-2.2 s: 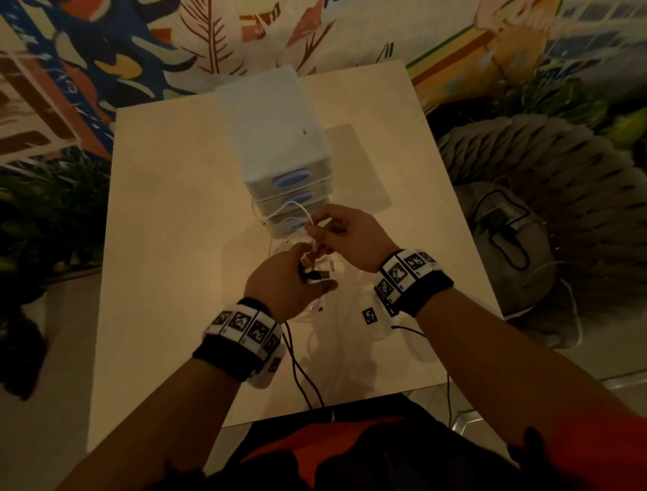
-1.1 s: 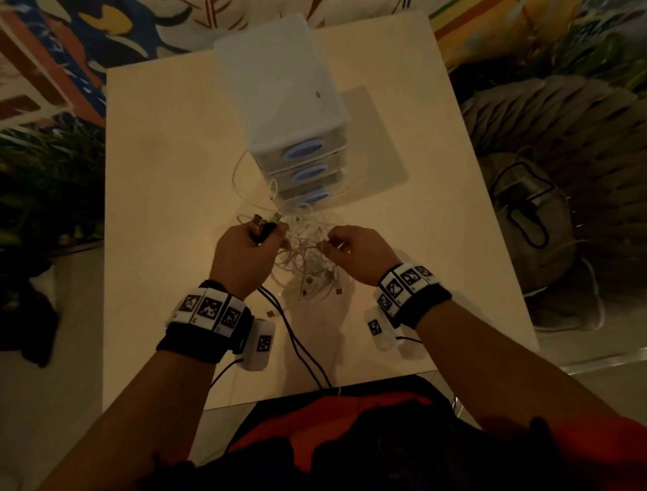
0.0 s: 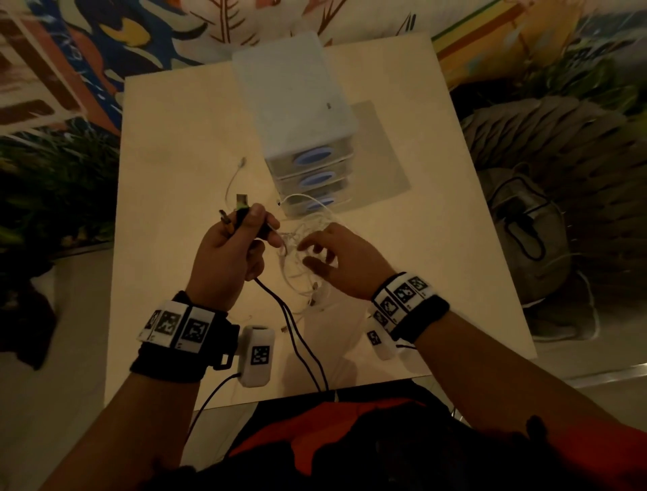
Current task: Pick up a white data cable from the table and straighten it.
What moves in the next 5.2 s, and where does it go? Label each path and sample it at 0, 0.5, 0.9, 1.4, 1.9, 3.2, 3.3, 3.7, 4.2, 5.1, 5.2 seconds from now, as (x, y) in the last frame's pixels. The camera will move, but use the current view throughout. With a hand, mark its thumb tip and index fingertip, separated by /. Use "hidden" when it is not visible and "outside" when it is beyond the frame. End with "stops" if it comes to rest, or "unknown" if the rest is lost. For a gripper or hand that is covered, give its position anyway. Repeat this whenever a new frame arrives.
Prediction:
bunch of black USB cables: (278, 302) (277, 298) (257, 297) (234, 298) (220, 296) (201, 280) (200, 279) (221, 273) (221, 300) (258, 299) (258, 298)
white data cable: (283, 243) (289, 233) (259, 225) (239, 218) (223, 218) (199, 201) (198, 200) (212, 186) (225, 185) (289, 220) (287, 217)
tangle of white cables: (306, 261) (303, 271) (306, 260) (307, 254) (305, 251) (332, 249) (334, 248) (327, 244) (324, 258) (318, 263) (318, 263)
left hand: (254, 206)/(275, 225) (258, 204)/(281, 215) (221, 202)/(226, 234) (194, 216)/(190, 242) (164, 208)/(165, 241) unknown
right hand: (305, 262)/(300, 247) (285, 263)/(279, 251) (314, 261)/(309, 259) (312, 257)/(320, 250) (312, 249)/(321, 250) (353, 229)/(357, 221) (353, 230)/(358, 223) (327, 223)/(332, 185) (284, 196)/(295, 220) (303, 233)/(315, 244) (307, 228)/(314, 240)

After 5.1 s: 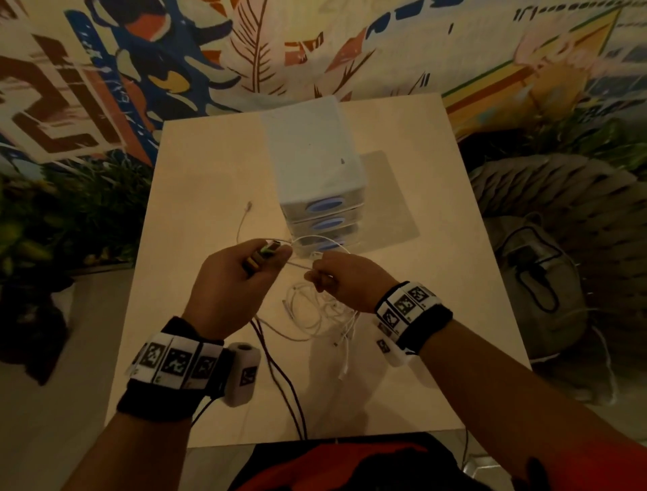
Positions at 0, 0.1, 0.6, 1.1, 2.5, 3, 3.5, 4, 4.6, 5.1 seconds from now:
bunch of black USB cables: (263, 344) (263, 344) (248, 330) (236, 329) (272, 342) (293, 333) (297, 328) (282, 314) (276, 328) (247, 352)
white data cable: (298, 265) (297, 263) (278, 249) (268, 246) (315, 220) (322, 215) (321, 210) (265, 192) (279, 185) (403, 217)
left hand: (287, 251)/(285, 269) (282, 247)/(287, 264) (227, 218)/(214, 263) (199, 214)/(196, 260) (294, 255)/(262, 272) (308, 237)/(302, 249) (321, 245)/(299, 253) (282, 220)/(243, 238) (292, 230)/(249, 247) (258, 251)/(231, 279)
right hand: (312, 276)/(322, 287) (315, 272)/(321, 283) (331, 270)/(331, 260) (354, 260)/(344, 248) (335, 279)/(349, 265) (336, 285)/(347, 270) (332, 299)/(335, 283) (348, 293)/(352, 284) (292, 279)/(291, 276) (456, 192)/(471, 197)

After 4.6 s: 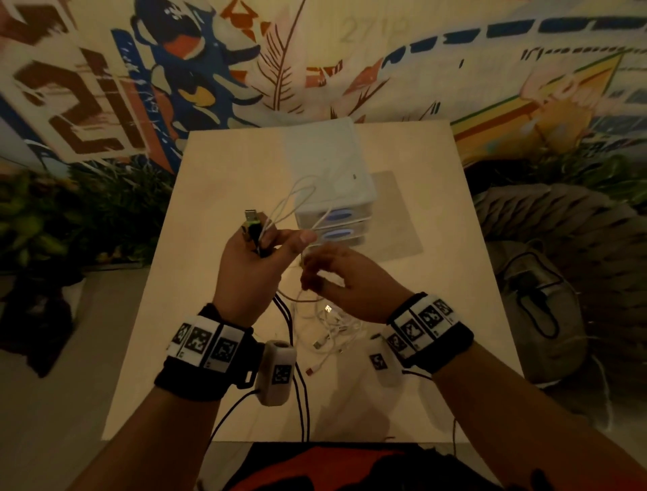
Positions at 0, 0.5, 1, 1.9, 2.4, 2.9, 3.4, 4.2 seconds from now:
bunch of black USB cables: (287, 319) (258, 342) (269, 368) (204, 395) (224, 371) (265, 371) (217, 334) (252, 383)
white data cable: (298, 192) (408, 228) (324, 334) (308, 315) (237, 316) (299, 339) (275, 317) (281, 471)
left hand: (308, 232)/(269, 244) (275, 250)/(249, 274) (307, 292)/(315, 277) (220, 300)/(236, 312) (245, 269)/(265, 277) (293, 267)/(316, 260) (161, 209)/(196, 223) (263, 268)/(262, 271)
right hand: (303, 278)/(301, 276) (457, 208)/(470, 214) (311, 295)/(307, 290) (364, 322)/(376, 321) (272, 307)/(280, 333) (296, 277)/(290, 290) (436, 341)/(422, 357) (296, 391)/(293, 314)

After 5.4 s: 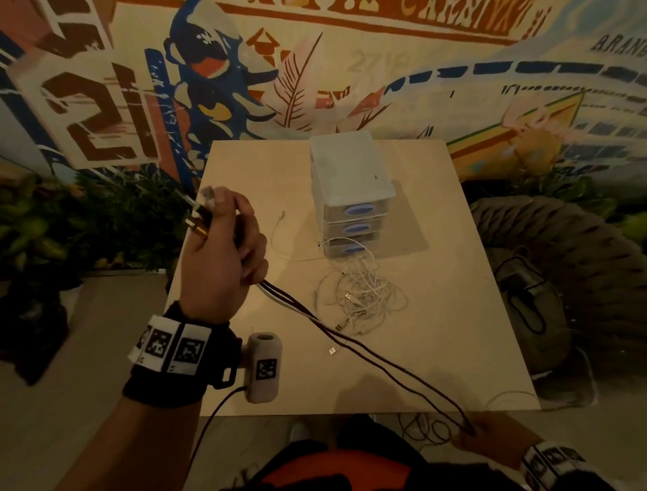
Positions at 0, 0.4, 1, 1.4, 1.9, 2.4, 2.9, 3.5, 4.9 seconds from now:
bunch of black USB cables: (298, 307) (354, 336) (324, 296) (318, 317) (304, 332) (296, 339) (315, 346) (332, 345) (325, 385)
white data cable: (339, 339) (364, 352) (329, 304) (323, 331) (325, 336) (335, 353) (362, 359) (368, 362) (351, 374)
tangle of white cables: (359, 294) (359, 294) (359, 294) (359, 294) (359, 294) (352, 292) (351, 289) (384, 291) (371, 295)
left hand: (224, 188)/(250, 217) (332, 213)/(334, 267) (306, 227)/(329, 230) (286, 214)/(284, 251) (291, 242)/(289, 276) (290, 249)/(287, 280) (328, 264)/(324, 296) (360, 266)/(371, 264) (337, 264)/(328, 268)
right hand: (447, 439)/(457, 441) (361, 358)/(350, 295) (310, 306)/(339, 329) (347, 377)/(366, 389) (356, 313)/(351, 289) (360, 305)/(362, 298) (357, 295)/(354, 279) (386, 262)/(393, 243) (377, 283)/(371, 261)

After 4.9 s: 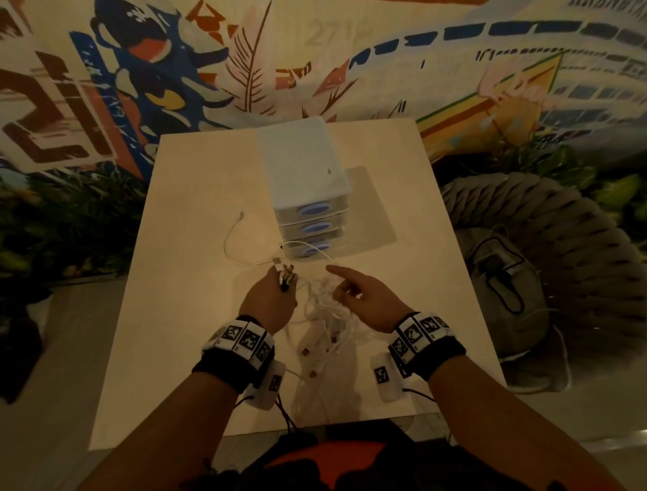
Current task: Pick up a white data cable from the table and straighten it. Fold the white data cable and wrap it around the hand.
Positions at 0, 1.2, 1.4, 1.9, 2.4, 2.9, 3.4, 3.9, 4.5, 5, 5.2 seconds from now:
bunch of black USB cables: (284, 405) (291, 362) (291, 359) (279, 351) (270, 349) (244, 357) (285, 351) (269, 351) (273, 339) (266, 338) (262, 339)
white data cable: (311, 390) (315, 391) (314, 391) (300, 381) (293, 383) (286, 389) (306, 387) (291, 385) (292, 380) (284, 378) (285, 381)
tangle of white cables: (323, 309) (336, 331) (331, 326) (311, 311) (310, 307) (319, 309) (329, 328) (331, 312) (328, 309) (313, 310) (308, 309)
left hand: (292, 272)/(285, 275) (341, 298)/(338, 289) (316, 280)/(327, 292) (284, 262)/(301, 277) (270, 267)/(285, 284) (253, 270)/(260, 300) (318, 293)/(324, 288) (296, 269)/(283, 292) (284, 252)/(299, 281) (263, 247)/(279, 276) (257, 247)/(270, 276)
right hand: (335, 291)/(328, 266) (331, 272)/(346, 236) (335, 267)/(345, 241) (314, 314)/(320, 309) (332, 287)/(329, 290) (340, 275)/(350, 293) (324, 282)/(311, 280) (375, 271)/(376, 292) (352, 270)/(359, 254) (337, 280)/(332, 296) (336, 277)/(334, 294)

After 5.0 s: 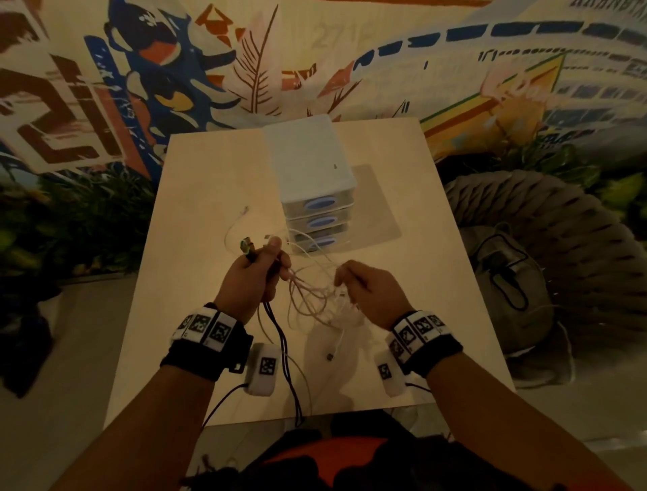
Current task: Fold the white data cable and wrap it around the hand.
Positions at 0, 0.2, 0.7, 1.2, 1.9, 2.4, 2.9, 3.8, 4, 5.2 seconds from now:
bunch of black USB cables: (275, 324) (272, 325) (264, 322) (270, 320) (258, 315) (270, 320) (257, 308) (251, 313) (249, 330) (258, 316)
white data cable: (293, 362) (293, 366) (287, 364) (289, 360) (281, 358) (286, 359) (284, 351) (272, 347) (278, 366) (280, 353)
tangle of white cables: (321, 296) (317, 295) (319, 294) (318, 294) (303, 304) (312, 311) (319, 293) (313, 295) stops
left hand: (273, 238)/(287, 265) (267, 238)/(279, 265) (257, 236)/(271, 260) (269, 234)/(286, 256) (255, 229)/(272, 250) (298, 257)/(298, 253) (261, 228)/(266, 233) (279, 239)/(250, 244) (286, 261)/(283, 269) (250, 224)/(277, 240)
right hand: (344, 271)/(339, 286) (342, 267)/(341, 284) (383, 272)/(379, 282) (293, 303)/(292, 309) (284, 281)/(284, 278) (302, 273)/(298, 279) (354, 260)/(342, 263) (339, 206)/(331, 225) (361, 190)/(350, 219) (301, 242)/(293, 242)

